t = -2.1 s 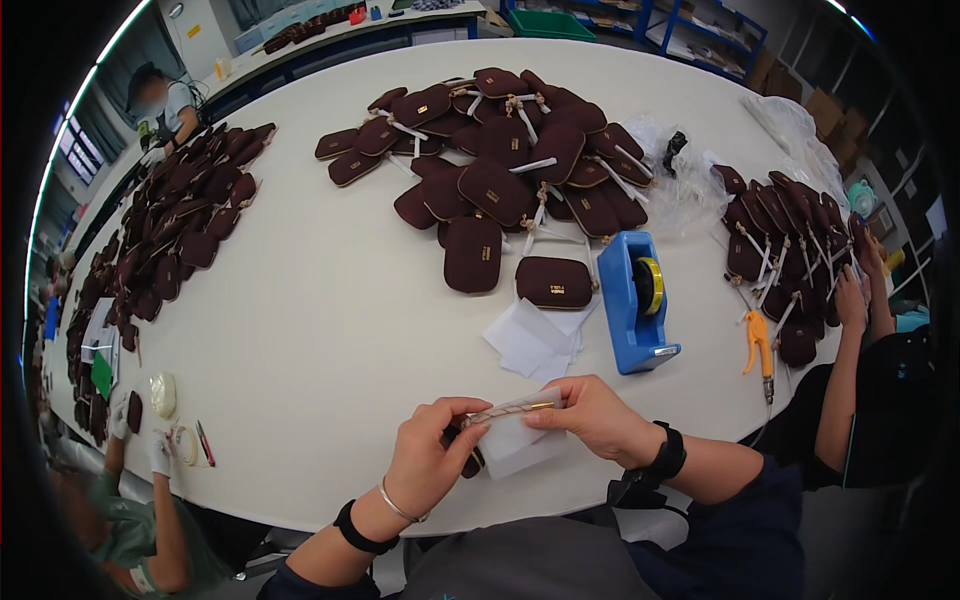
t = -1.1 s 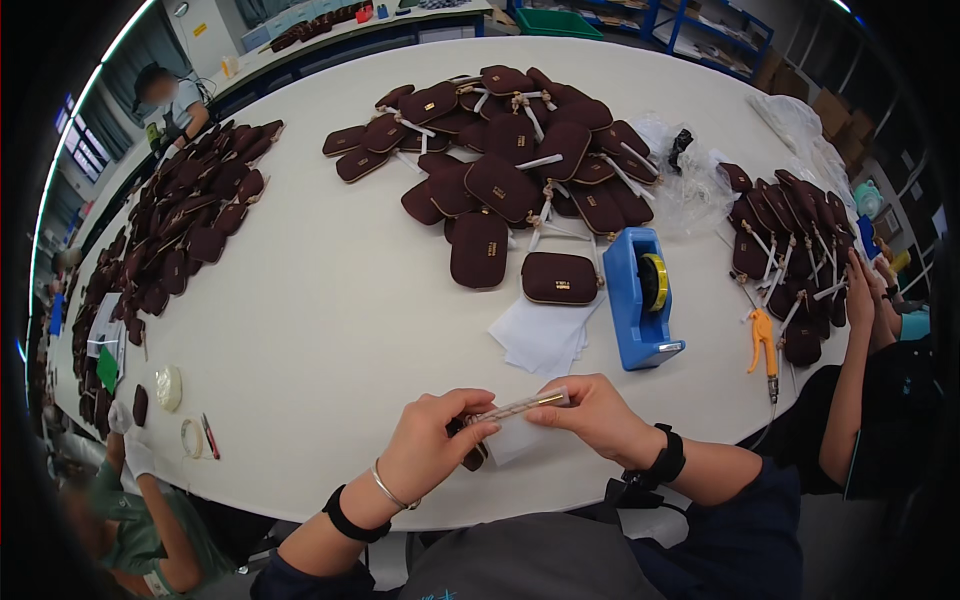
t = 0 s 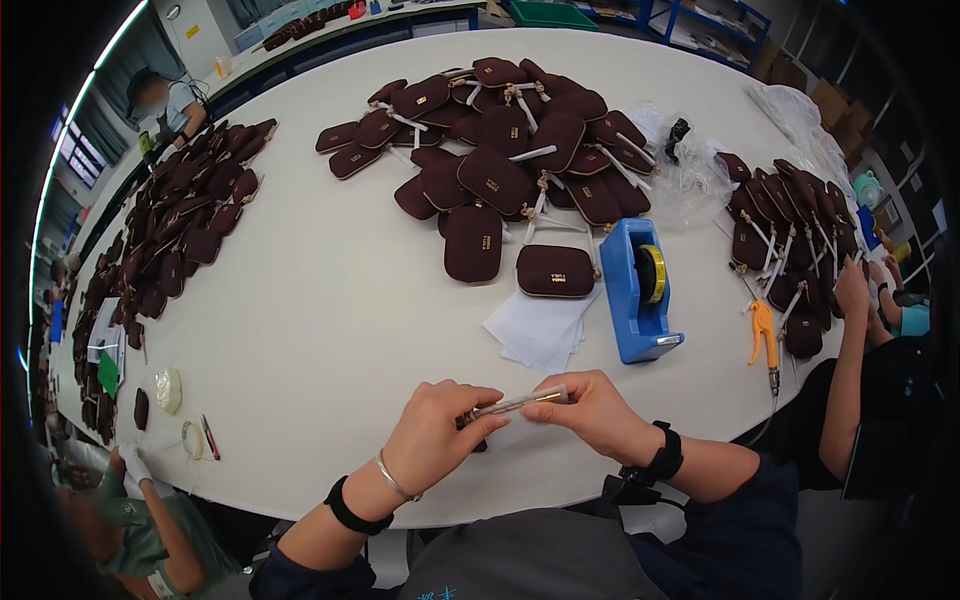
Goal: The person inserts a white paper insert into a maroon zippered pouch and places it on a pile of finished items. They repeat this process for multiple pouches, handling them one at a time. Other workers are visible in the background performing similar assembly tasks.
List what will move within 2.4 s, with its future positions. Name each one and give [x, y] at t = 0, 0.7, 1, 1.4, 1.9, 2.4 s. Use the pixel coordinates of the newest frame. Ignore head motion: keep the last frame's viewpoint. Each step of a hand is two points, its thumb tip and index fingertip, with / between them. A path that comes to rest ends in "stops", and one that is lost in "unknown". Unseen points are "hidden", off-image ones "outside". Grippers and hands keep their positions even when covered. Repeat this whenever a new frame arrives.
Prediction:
maroon zippered pouch: [474, 439] [459, 446] [466, 448] [455, 427] [455, 399] [459, 437]
white tissue paper sheet: [519, 420] [521, 441] [523, 431] [515, 417] [503, 410] [504, 396]
left hand: [500, 420]/[498, 403] [493, 421]/[495, 420] [494, 425]/[498, 418] [481, 432]/[486, 404] [473, 419]/[470, 407] [466, 413]/[468, 419]
right hand: [526, 413]/[524, 413] [543, 412]/[523, 402] [540, 427]/[530, 414] [526, 411]/[529, 405] [517, 400]/[519, 391] [513, 404]/[512, 405]

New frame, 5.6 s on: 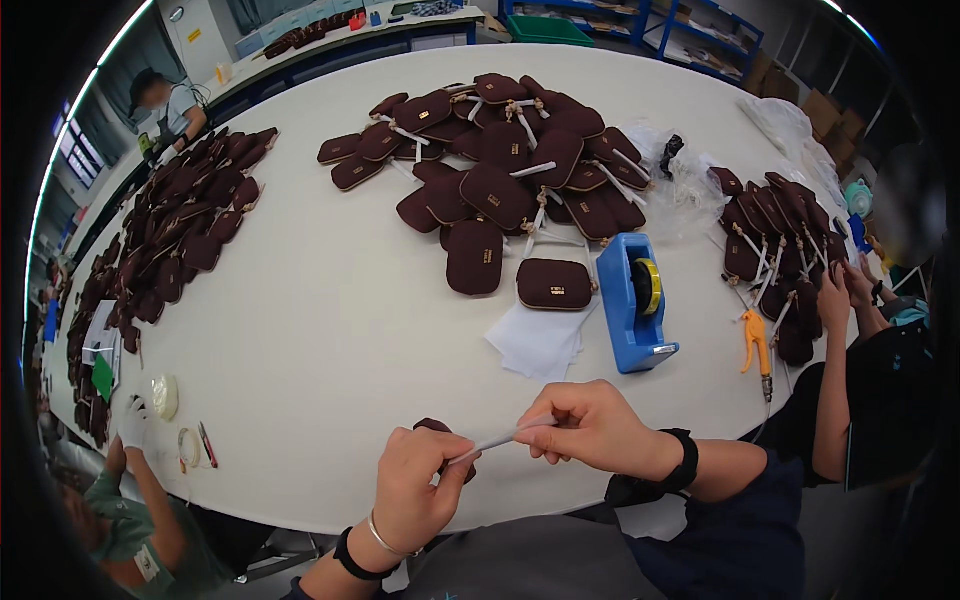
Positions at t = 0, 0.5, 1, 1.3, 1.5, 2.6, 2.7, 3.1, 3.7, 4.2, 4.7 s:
maroon zippered pouch: [444, 447] [443, 451] [447, 471] [449, 482] [469, 455] [449, 456] [460, 449] [438, 467] [448, 453] [463, 452] [464, 439]
small piece of clear tape: hidden hidden hidden hidden hidden [654, 333] [654, 335] [659, 347] [599, 412] [508, 431] hidden
left hand: [473, 455]/[469, 454] [460, 455]/[456, 458] [467, 456]/[474, 450] [467, 463]/[466, 459] [475, 455]/[475, 446] [461, 463]/[462, 463] [459, 462]/[462, 464] [466, 460]/[468, 462] [479, 445]/[482, 448] [496, 445]/[494, 450] [495, 450]/[490, 448]
right hand: [524, 444]/[521, 438] [521, 437]/[522, 435] [522, 439]/[517, 432] [523, 442]/[521, 440] [529, 440]/[528, 441] [662, 341]/[659, 343] [662, 338]/[659, 342] [669, 352]/[666, 359] [608, 414]/[600, 415] [521, 431]/[513, 427] [518, 434]/[515, 417]

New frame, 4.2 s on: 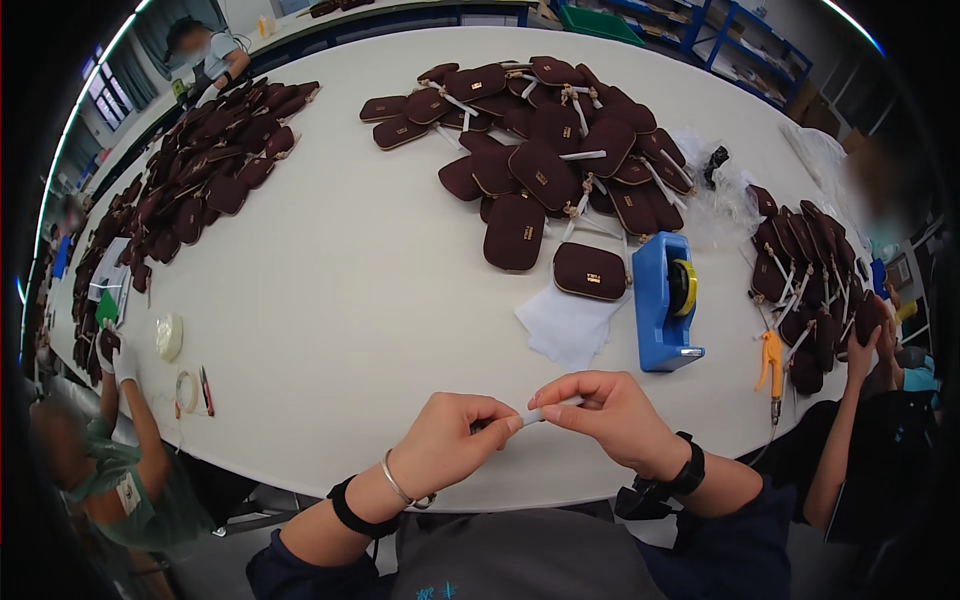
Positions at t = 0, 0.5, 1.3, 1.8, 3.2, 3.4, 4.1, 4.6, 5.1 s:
maroon zippered pouch: [478, 427] [482, 414] [472, 415] [464, 398] [508, 169] [545, 178] stops
white tissue paper sheet: [537, 414] [532, 420] [535, 422] [538, 426] [530, 163] [539, 194] stops
left hand: [518, 424]/[513, 429] [516, 429]/[511, 426] [515, 430]/[510, 430] [506, 442]/[504, 435] [384, 429]/[388, 421] [389, 436]/[383, 420] [413, 468]/[399, 392] stops
right hand: [547, 412]/[538, 407] [544, 414]/[541, 397] [544, 429]/[543, 406] [527, 450]/[533, 426] [535, 168]/[529, 193] [511, 291]/[514, 303] [570, 449]/[611, 469] [568, 427]/[593, 448] [600, 150]/[622, 155]

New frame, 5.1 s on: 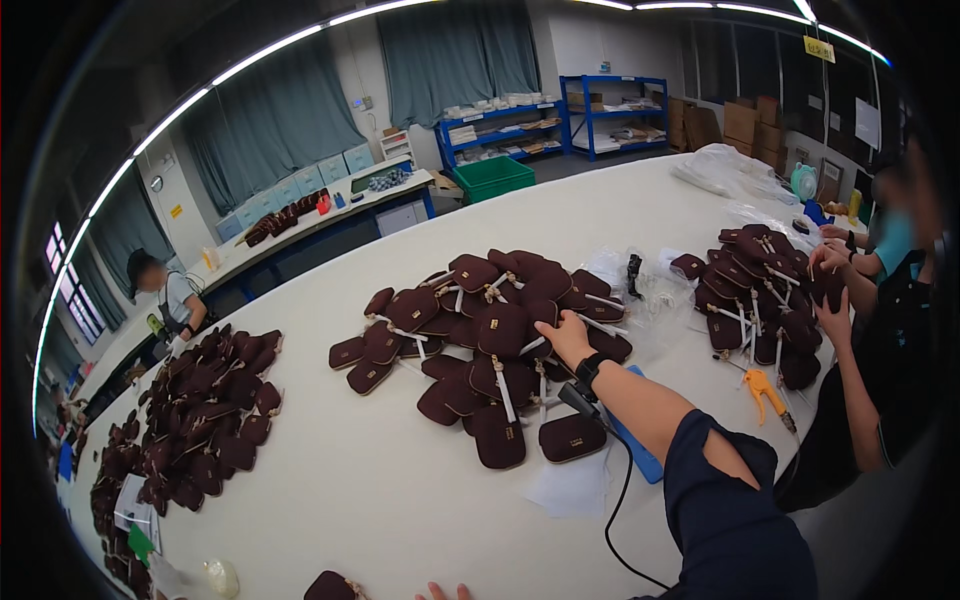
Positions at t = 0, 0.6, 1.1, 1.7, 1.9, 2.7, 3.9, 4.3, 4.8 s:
maroon zippered pouch: [540, 324] [571, 322] [592, 405] [548, 327] stops
maroon zippered pouch: [330, 589] [330, 589] [330, 589] [330, 589] [330, 589] [326, 598] outside outside outside
left hand: outside/[459, 585] outside/[457, 586] outside/[454, 583] outside/[460, 583] outside/[459, 591] [388, 598]/[371, 584] [420, 584]/[409, 571] [446, 589]/[441, 585] [485, 585]/[470, 577]
right hand: [538, 326]/[558, 317] [588, 327]/[588, 303] [625, 408]/[618, 369] [561, 344]/[548, 354] [530, 412]/[525, 421] [618, 541]/[610, 533] [594, 481]/[601, 472] [597, 457]/[605, 453] [592, 458]/[601, 453]

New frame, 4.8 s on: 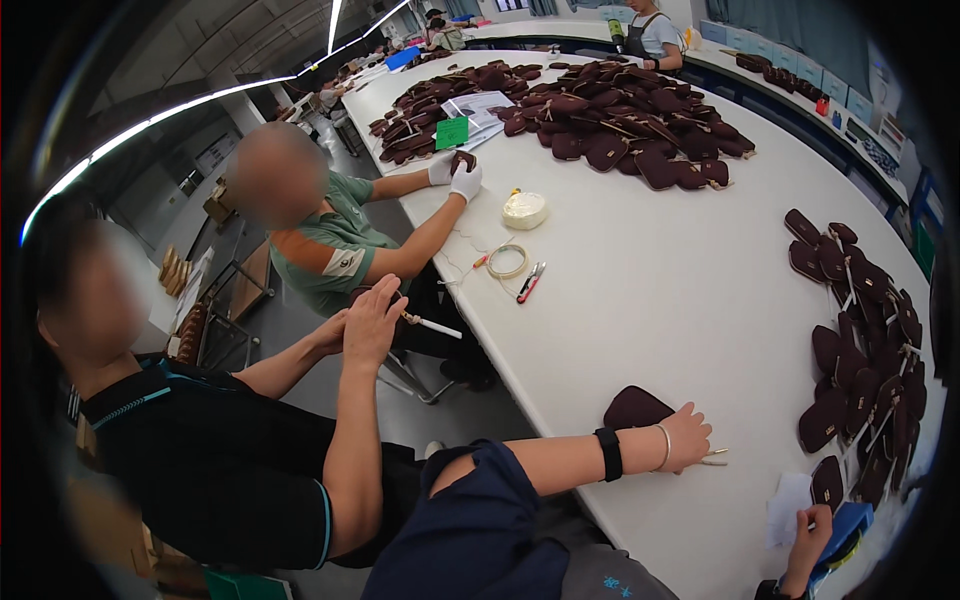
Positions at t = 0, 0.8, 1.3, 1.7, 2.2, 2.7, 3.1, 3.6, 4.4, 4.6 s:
maroon zippered pouch: [638, 414] [660, 434] [685, 454] [674, 446] [654, 447] [648, 451] [678, 496] [684, 501] [693, 509] [695, 509]
white tissue paper sheet: [787, 507] [778, 475] [751, 469] [762, 477] [758, 512] [760, 513] [762, 504] [767, 521] [741, 525] [743, 525]
left hand: [681, 467]/[686, 449] [706, 458]/[711, 463] [726, 471]/[704, 476] [716, 490]/[722, 483] [690, 472]/[698, 469] [706, 475]/[708, 471] [708, 484]/[707, 481] [712, 483]/[714, 481] [721, 496]/[724, 495] [719, 495]/[723, 495]
right hand: [804, 516]/[809, 522] [761, 509]/[771, 510] [741, 503]/[762, 486] [764, 493]/[761, 493] [767, 521]/[765, 520] [766, 519]/[762, 520] [767, 502]/[760, 500] [763, 510]/[758, 505] [745, 522]/[737, 516] [766, 516]/[751, 516]

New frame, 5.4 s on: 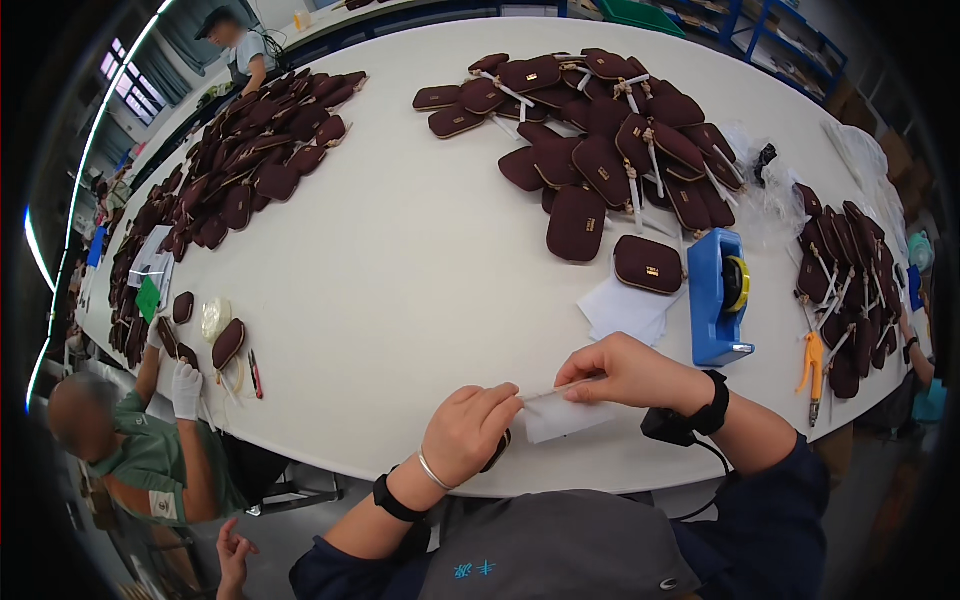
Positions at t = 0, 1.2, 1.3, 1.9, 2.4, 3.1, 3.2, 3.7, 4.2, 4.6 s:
maroon zippered pouch: [490, 446] [501, 433] stops
white tissue paper sheet: [566, 412] [556, 412] [557, 412] [566, 412] [559, 397] [565, 393] [565, 392] [568, 391] [565, 394] [570, 400]
left hand: [500, 416]/[516, 400] [516, 396]/[513, 389] [517, 396]/[513, 389] [535, 396]/[541, 380] [531, 388]/[535, 370] [538, 387]/[538, 369] [541, 387]/[541, 369] [543, 386]/[545, 374] [537, 384]/[541, 381] [535, 392]/[545, 383]
right hand: [571, 403]/[564, 392] [564, 395]/[555, 387] [564, 395]/[555, 387] [568, 402]/[559, 390] [566, 385]/[564, 385] [570, 373]/[561, 373] [570, 373]/[560, 374] [573, 374]/[563, 378] [599, 355]/[588, 341] [584, 390]/[575, 382]

